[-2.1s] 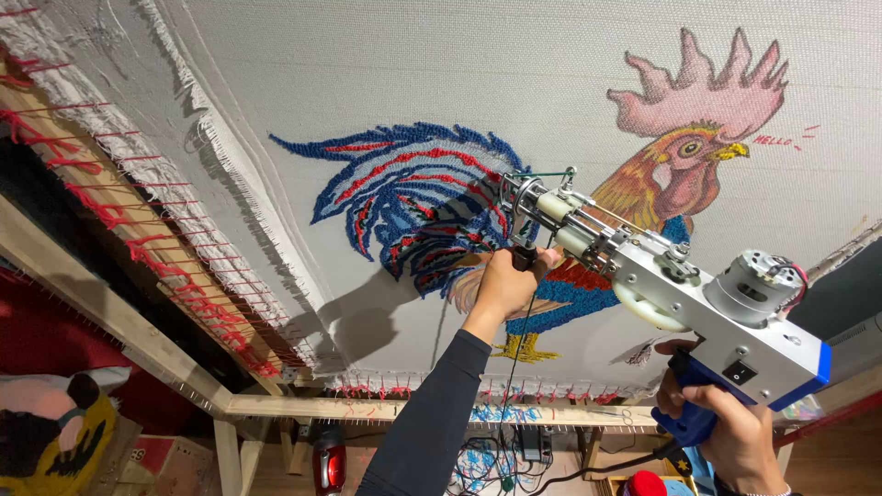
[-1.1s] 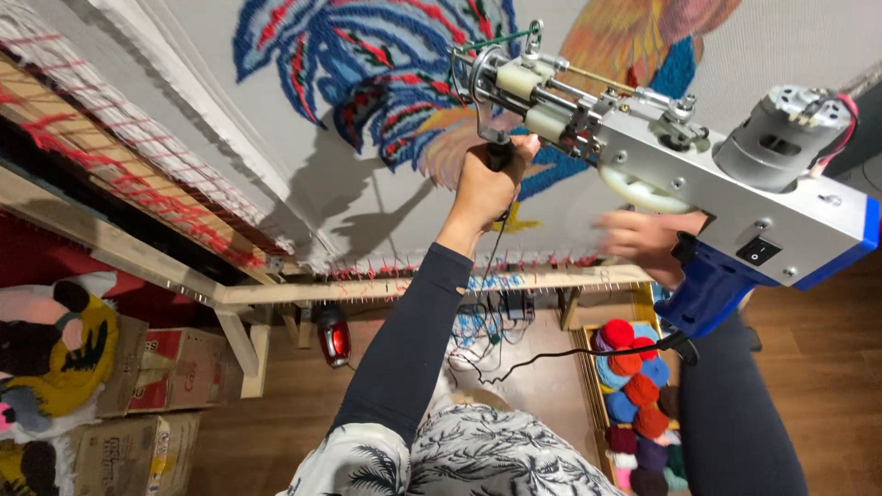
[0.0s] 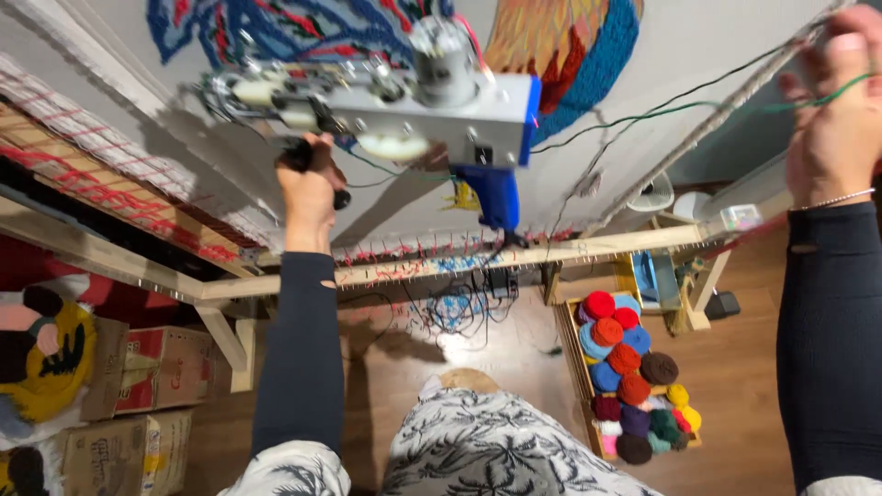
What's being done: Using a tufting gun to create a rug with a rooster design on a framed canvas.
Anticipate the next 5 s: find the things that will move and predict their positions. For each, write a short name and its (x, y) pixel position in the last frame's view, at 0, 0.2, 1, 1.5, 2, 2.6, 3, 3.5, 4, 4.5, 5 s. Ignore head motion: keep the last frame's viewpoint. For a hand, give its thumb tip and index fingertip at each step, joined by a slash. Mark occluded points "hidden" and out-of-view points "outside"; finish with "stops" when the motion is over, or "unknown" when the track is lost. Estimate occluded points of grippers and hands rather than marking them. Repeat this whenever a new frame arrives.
silver and blue tufting gun: (407, 117) (427, 131) (575, 113) (617, 119) (620, 93) (593, 75) (529, 115) (539, 91) (555, 78) (688, 91) (646, 108)
dark green yarn strand: (689, 107) (386, 153) stops
left hand: (327, 134)/(326, 155) (347, 151)/(346, 164) (449, 110)/(452, 111) (486, 108)/(492, 108) (492, 76)/(488, 90) (475, 66)/(471, 83) (469, 71)/(468, 85) (466, 83)/(461, 84) (468, 41)/(471, 53) (532, 57)/(536, 65) (516, 85)/(518, 89)
right hand: (840, 56)/(835, 42) (653, 165)/(645, 135) (603, 183)/(579, 171) (643, 196)/(616, 180) (641, 178)/(613, 162) (580, 159)/(575, 138) (543, 187)/(552, 151) (543, 179)/(551, 156) (563, 170)/(564, 149) (696, 201)/(667, 160) (658, 202)/(637, 172)

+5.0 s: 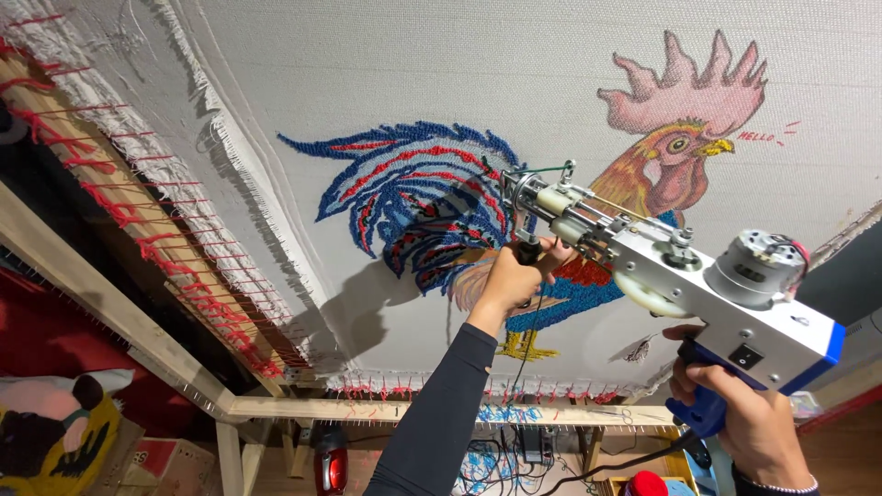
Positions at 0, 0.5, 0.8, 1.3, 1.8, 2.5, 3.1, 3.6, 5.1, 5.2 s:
silver and blue tufting gun: (678, 285) (683, 279) (677, 277) (667, 276) (659, 284) (644, 279) (568, 266) (563, 253) (691, 265) (693, 263)
left hand: (565, 249)/(565, 250) (487, 175)/(480, 174) (487, 173)/(483, 177) (489, 179)/(475, 177) (502, 238)/(509, 242) (543, 258)/(537, 251) (505, 230)/(467, 223) (506, 223)/(496, 222) (569, 243)/(540, 270) (567, 245)/(548, 258)
right hand: (695, 370)/(673, 337) (707, 370)/(680, 338) (698, 368)/(673, 336) (689, 366)/(664, 334) (681, 371)/(659, 339) (660, 368)/(640, 339) (572, 345)/(579, 330) (578, 337)/(585, 319) (710, 349)/(699, 309) (711, 351)/(697, 308)

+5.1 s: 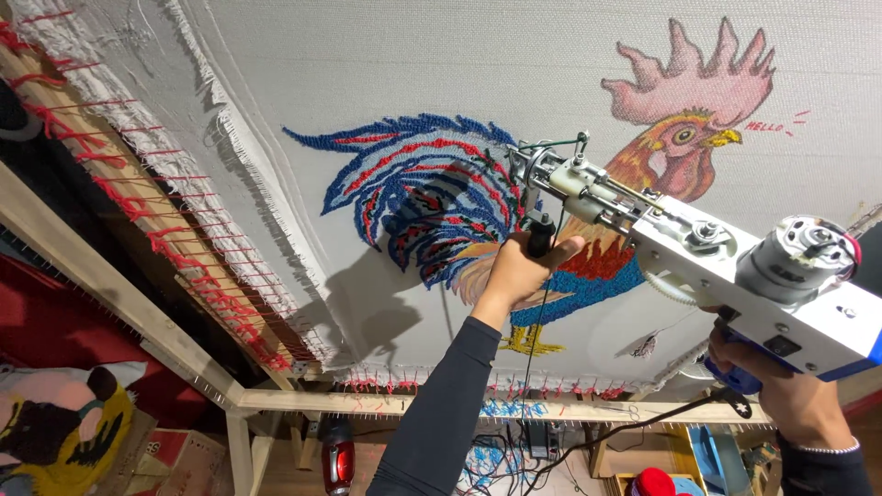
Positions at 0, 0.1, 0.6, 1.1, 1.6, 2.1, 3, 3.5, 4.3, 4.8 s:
silver and blue tufting gun: (703, 265) (705, 263) (705, 267) (681, 269) (656, 264) (651, 255) (597, 246) (566, 233) (582, 226) (580, 222)
left hand: (577, 243)/(548, 269) (575, 245)/(555, 258) (489, 158)/(500, 167) (512, 237)/(520, 229) (548, 248)/(545, 254) (540, 238)/(545, 244) (521, 209)/(514, 217) (507, 200)/(505, 206) (524, 201)/(522, 205) (516, 202)/(515, 207)
right hand: (722, 351)/(711, 310) (723, 353)/(709, 309) (719, 356)/(700, 315) (700, 359)/(687, 318) (687, 350)/(669, 312) (681, 346)/(661, 308) (592, 336)/(596, 323) (583, 315)/(590, 297) (665, 256)/(643, 198) (665, 256)/(631, 191)

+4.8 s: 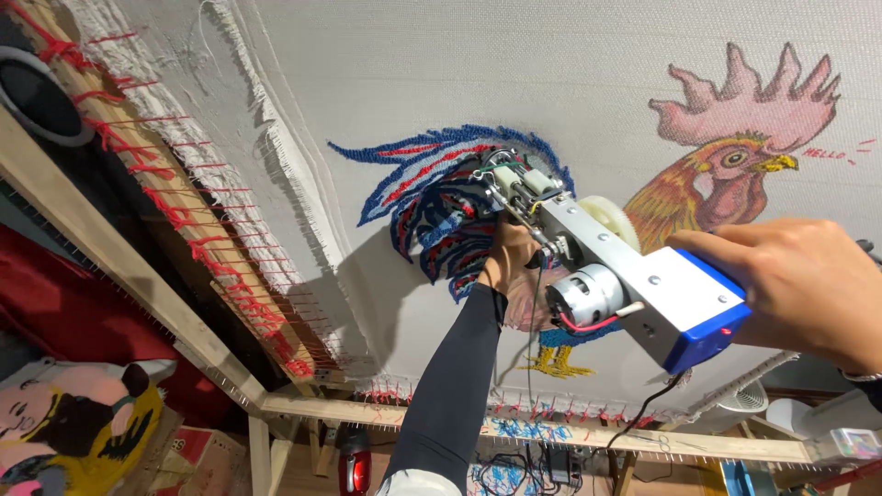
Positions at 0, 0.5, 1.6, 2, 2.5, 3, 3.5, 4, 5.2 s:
silver and blue tufting gun: (616, 265) (690, 270) (704, 259) (691, 249) (632, 260) (641, 255) (703, 261) (742, 300) (665, 303)
left hand: (548, 234)/(546, 238) (580, 245)/(563, 262) (579, 266)/(564, 274) (584, 240)/(578, 248) (557, 223)/(550, 237) (560, 212)/(550, 227) (573, 237)/(568, 236) (598, 263)/(591, 261) (555, 253)/(553, 252)

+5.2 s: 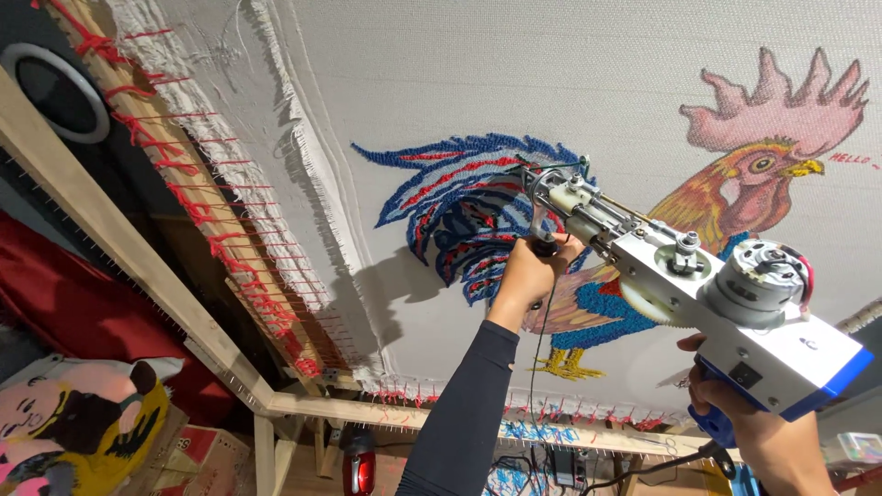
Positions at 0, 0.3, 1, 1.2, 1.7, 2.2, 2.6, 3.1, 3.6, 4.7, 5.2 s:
silver and blue tufting gun: (689, 292) (662, 286) (636, 271) (651, 265) (655, 260) (712, 275) (752, 294) (760, 310) (726, 335) (648, 359) (538, 357)
dark green yarn strand: (540, 338) (540, 338) (540, 338) (540, 338) (540, 338) (540, 338) (540, 338) (540, 338) (540, 338) (540, 338) (460, 447)
left hand: (577, 245)/(574, 245) (569, 230)/(567, 241) (569, 224)/(567, 228) (574, 228)/(570, 233) (564, 229)/(561, 232) (588, 246)/(585, 262) (570, 218)/(566, 212) (505, 163)/(498, 165) (559, 272)/(552, 253) (526, 339)/(528, 340) (412, 342)/(418, 362)
right hand: (697, 391)/(689, 345) (670, 378)/(675, 344) (684, 352)/(683, 298) (702, 350)/(702, 272) (709, 337)/(707, 264) (808, 381)/(804, 358) (768, 389)/(735, 341) (776, 413)/(740, 364) (769, 435)/(722, 384) (763, 439)/(699, 416) (521, 471)/(531, 472)

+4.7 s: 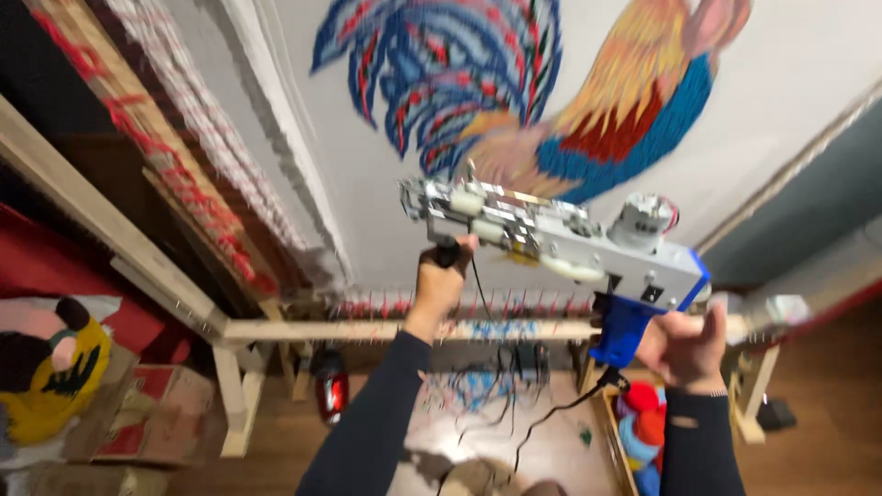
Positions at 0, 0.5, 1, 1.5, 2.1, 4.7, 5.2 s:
silver and blue tufting gun: (586, 251) (481, 258) (223, 214) (337, 264) (420, 236) (637, 243) (642, 254)
dark green yarn strand: (481, 292) (442, 309) (560, 364) (539, 282) (500, 259) stops
left hand: (470, 248)/(473, 252) (353, 261)/(361, 282) (180, 268)/(192, 263) (267, 292)/(283, 284) (346, 242)/(343, 256) (542, 195)/(536, 194) (547, 203)/(544, 207)
right hand: (688, 308)/(634, 303) (477, 381)/(487, 382) (713, 356)/(731, 359) (642, 189)/(630, 196) (513, 290)/(502, 256) unknown

